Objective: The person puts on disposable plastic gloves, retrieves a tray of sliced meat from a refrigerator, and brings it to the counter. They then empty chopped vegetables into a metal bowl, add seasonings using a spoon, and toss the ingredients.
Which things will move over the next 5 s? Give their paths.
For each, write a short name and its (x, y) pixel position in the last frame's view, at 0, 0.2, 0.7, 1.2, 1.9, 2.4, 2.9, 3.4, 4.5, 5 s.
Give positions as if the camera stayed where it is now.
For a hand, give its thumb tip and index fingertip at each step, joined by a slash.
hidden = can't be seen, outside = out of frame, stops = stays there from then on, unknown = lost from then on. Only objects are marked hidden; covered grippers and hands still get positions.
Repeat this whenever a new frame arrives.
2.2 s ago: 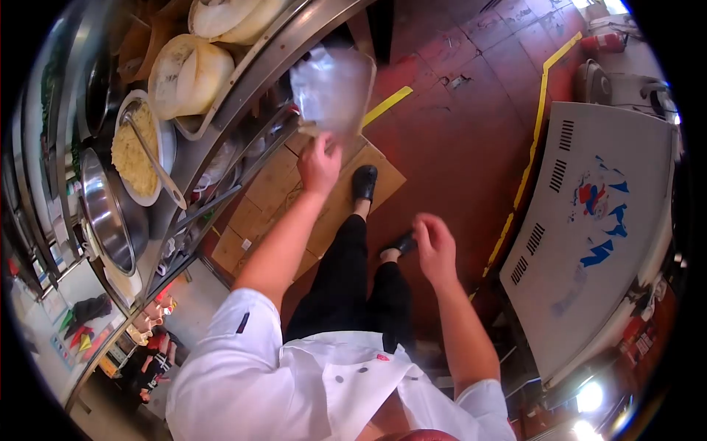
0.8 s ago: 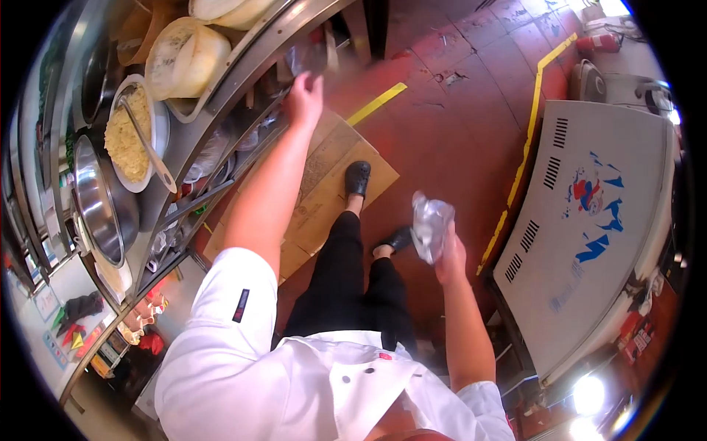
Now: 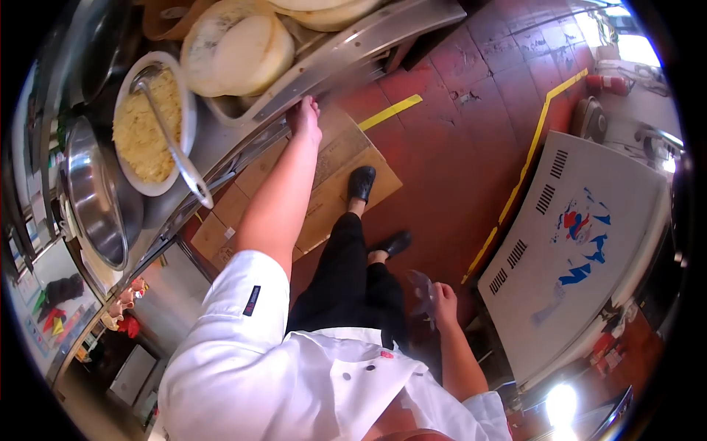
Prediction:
clear disposable plastic glove: (422, 295) (413, 287) (345, 395) (263, 401) (199, 396) (154, 375) hidden (65, 385) (102, 346) (103, 346)
clear disposable plastic glove: hidden (290, 137) (289, 358) (251, 398) (177, 380) (135, 363) hidden hidden (74, 311) (76, 308)
left hand: (305, 91)/(308, 98) (295, 151)/(294, 151) (295, 367)/(284, 357) (256, 401)/(256, 398) (183, 384)/(184, 381) (144, 372)/(141, 370) unknown
right hand: (437, 284)/(432, 286) (425, 283)/(424, 287) (322, 404)/(329, 394) (275, 410)/(277, 407) (187, 393)/(193, 385) (137, 367)/(145, 360) unknown

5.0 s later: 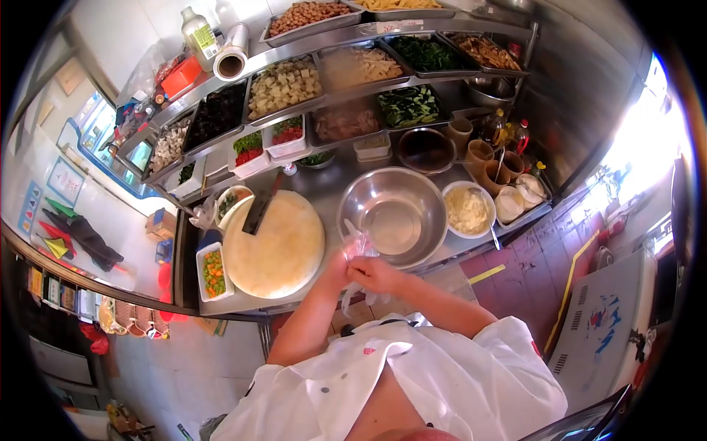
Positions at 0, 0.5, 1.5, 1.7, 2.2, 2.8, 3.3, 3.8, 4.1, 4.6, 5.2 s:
clear disposable plastic glove: (356, 295) (359, 291) hidden hidden hidden (348, 274) (348, 275) (352, 275) (348, 278) hidden hidden
clear disposable plastic glove: (357, 245) (357, 239) (338, 217) (335, 218) (333, 213) (335, 205) (338, 203) (334, 201) (341, 205) (338, 211) hidden
left hand: (351, 238)/(365, 235) (355, 227)/(370, 225) (333, 198)/(351, 198) (332, 195)/(344, 196) (331, 191)/(349, 196) (317, 179)/(348, 182) (326, 175)/(344, 180) (322, 173)/(344, 173) (331, 177)/(346, 165) (320, 183)/(340, 172) (355, 299)/(417, 304)
right hand: (352, 274)/(355, 274) (358, 265)/(363, 267) (341, 253)/(346, 253) (337, 251)/(343, 254) (332, 243)/(339, 250) (328, 248)/(336, 250) (326, 247)/(335, 248) (328, 246)/(337, 247) (330, 256)/(341, 254) (339, 268)/(350, 266) (373, 295)/(358, 293)

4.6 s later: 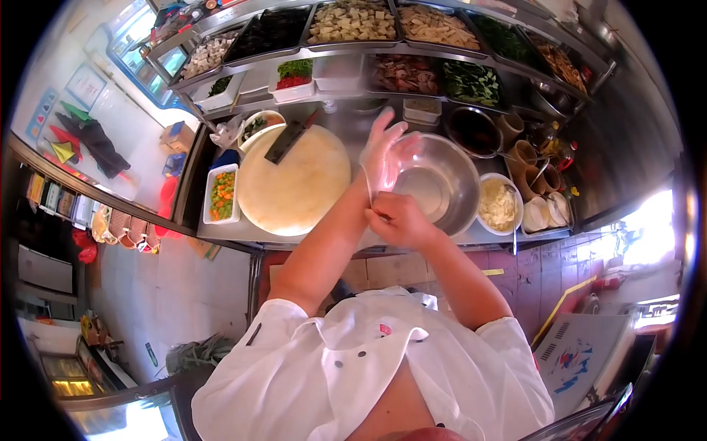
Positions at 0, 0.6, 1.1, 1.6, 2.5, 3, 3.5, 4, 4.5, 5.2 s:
left hand: (375, 120)/(394, 116) (409, 253)/(467, 276) (392, 336)/(435, 367) (383, 332)/(458, 357) (406, 317)/(456, 335) (417, 284)/(443, 294) (419, 304)/(440, 308) (415, 352)/(457, 352) (433, 311)/(451, 319) (189, 366)/(196, 336)
right hand: (371, 215)/(382, 217) (402, 254)/(386, 248) (391, 288)/(389, 297) (364, 269)/(371, 289) (382, 237)/(386, 267) (329, 266)/(325, 255) (306, 268)/(318, 263) (369, 270)/(392, 282) (341, 336)/(332, 331) (177, 334)/(195, 341)

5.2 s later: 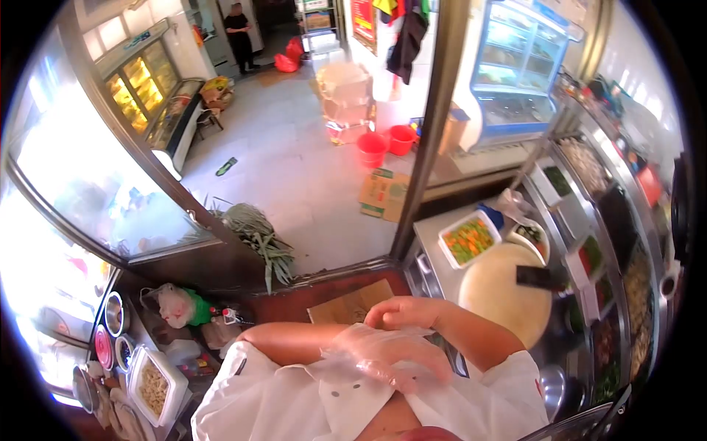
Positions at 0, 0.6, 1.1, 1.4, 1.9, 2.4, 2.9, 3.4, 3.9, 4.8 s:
clear disposable plastic glove: hidden hidden hidden hidden hidden hidden (540, 73) (564, 72) (580, 84) (592, 89)
left hand: (409, 394)/(442, 380) (347, 145)/(367, 133) (301, 60)/(322, 56) (330, 25)/(346, 28) (421, 17)/(429, 21) (490, 25)/(494, 26) (538, 67)/(537, 74) (562, 67)/(562, 70) (578, 79)/(576, 81) (587, 84)/(588, 82)
right hand: (381, 319)/(370, 331) (309, 165)/(309, 175) (298, 77)/(294, 83) (329, 57)/(325, 62) (416, 42)/(412, 45) (489, 61)/(484, 62) (550, 78)/(546, 75) (571, 75)/(570, 78) (588, 89)/(585, 91) (596, 94)/(594, 94)

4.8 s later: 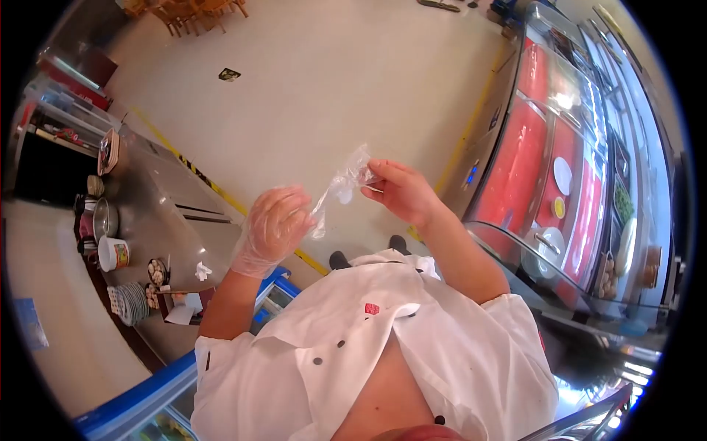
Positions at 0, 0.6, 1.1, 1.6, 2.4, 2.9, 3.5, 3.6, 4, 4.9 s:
clear disposable plastic glove: (345, 185) (333, 202) (426, 224) (473, 250) (531, 214) (485, 182) (466, 195) (463, 196) (451, 187) (411, 181)
left hand: (308, 217)/(302, 215) (292, 231)/(291, 221) (425, 233)/(420, 226) (456, 243)/(459, 243) (493, 213)/(492, 214) (479, 194)/(478, 193) (456, 220)/(455, 217) (457, 222)/(455, 220) (443, 213)/(439, 212) (419, 205)/(412, 208)
right hand: (378, 160)/(365, 167) (360, 184)/(353, 190) (421, 237)/(432, 234) (480, 249)/(483, 254) (547, 240)/(557, 245) (475, 211)/(474, 210) (476, 189)/(450, 177) (474, 189)/(449, 176) (465, 178)/(435, 169) (410, 169)/(394, 173)

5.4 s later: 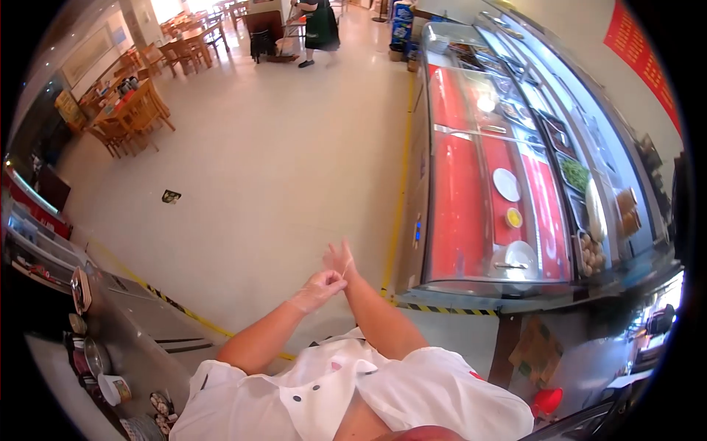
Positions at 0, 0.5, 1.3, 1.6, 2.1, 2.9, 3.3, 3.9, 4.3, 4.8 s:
clear disposable plastic glove: (338, 258) (336, 177) (372, 54) (383, 40) (416, 17) hidden hidden hidden hidden hidden
left hand: (345, 281)/(342, 285) (352, 179)/(347, 185) (375, 60)/(371, 63) (388, 45)/(384, 47) (409, 24)/(408, 25) (428, 6)/(428, 8) (441, 13)/(442, 15) (450, 12)/(450, 17) (455, 18)/(456, 25) (489, 62)/(487, 65)
right hand: (348, 239)/(324, 243) (333, 166)/(316, 180) (384, 51)/(369, 52) (391, 37)/(378, 37) (427, 15)/(419, 10) outside (442, 0)/outside (458, 4)/(457, 3) (461, 20)/(456, 18) (457, 24)/(457, 24)

